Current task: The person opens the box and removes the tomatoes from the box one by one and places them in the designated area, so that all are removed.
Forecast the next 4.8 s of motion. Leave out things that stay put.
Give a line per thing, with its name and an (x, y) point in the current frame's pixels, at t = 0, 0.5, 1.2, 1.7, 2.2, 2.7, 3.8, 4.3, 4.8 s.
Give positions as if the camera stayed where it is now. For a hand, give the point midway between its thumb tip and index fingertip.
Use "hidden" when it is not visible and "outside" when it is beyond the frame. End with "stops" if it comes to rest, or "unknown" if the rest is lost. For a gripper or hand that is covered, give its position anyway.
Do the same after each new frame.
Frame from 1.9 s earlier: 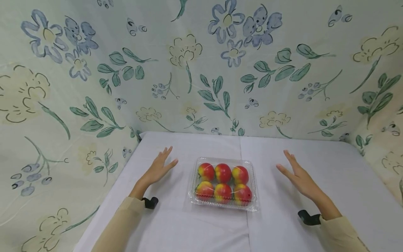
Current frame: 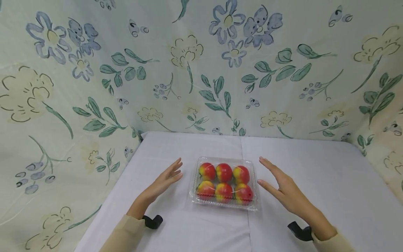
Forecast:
left hand: (184, 166) (186, 171) (188, 180) (190, 188) (192, 192) (193, 195) stops
right hand: (262, 171) (249, 183) (236, 194) (229, 197) (227, 198) (224, 198) stops

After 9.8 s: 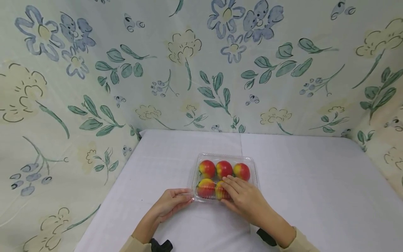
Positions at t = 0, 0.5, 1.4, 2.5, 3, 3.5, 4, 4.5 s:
right hand: (223, 194) (228, 190) (237, 178) (253, 163) (259, 156) (263, 151) stops

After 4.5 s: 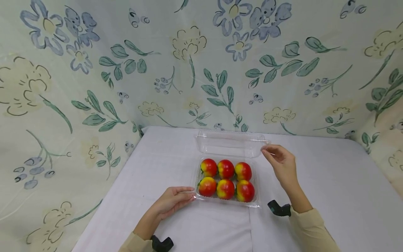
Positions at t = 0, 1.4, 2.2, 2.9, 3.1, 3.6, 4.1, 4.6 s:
right hand: (267, 150) (263, 144) (262, 141) stops

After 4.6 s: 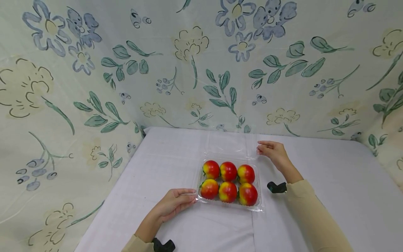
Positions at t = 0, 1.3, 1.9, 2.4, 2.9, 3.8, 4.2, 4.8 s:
left hand: (198, 196) (198, 196) (198, 196) (196, 193) (194, 188) (195, 174) (198, 171) (202, 169)
right hand: (263, 144) (261, 148) (262, 148) (268, 147) (273, 148) (275, 156) (272, 161) (266, 173)

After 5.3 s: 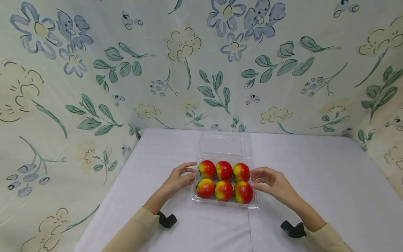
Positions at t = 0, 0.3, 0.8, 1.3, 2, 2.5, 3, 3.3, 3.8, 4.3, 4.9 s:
red and yellow tomato: (244, 193) (244, 193) (244, 193) (244, 193) (244, 192) (244, 192) (244, 192) (244, 191) (245, 190) (246, 186) (249, 181)
right hand: (255, 180) (251, 184) (248, 187) (246, 189) (245, 193) (245, 193) (245, 192) (246, 191) (249, 188) (252, 185) (258, 179)

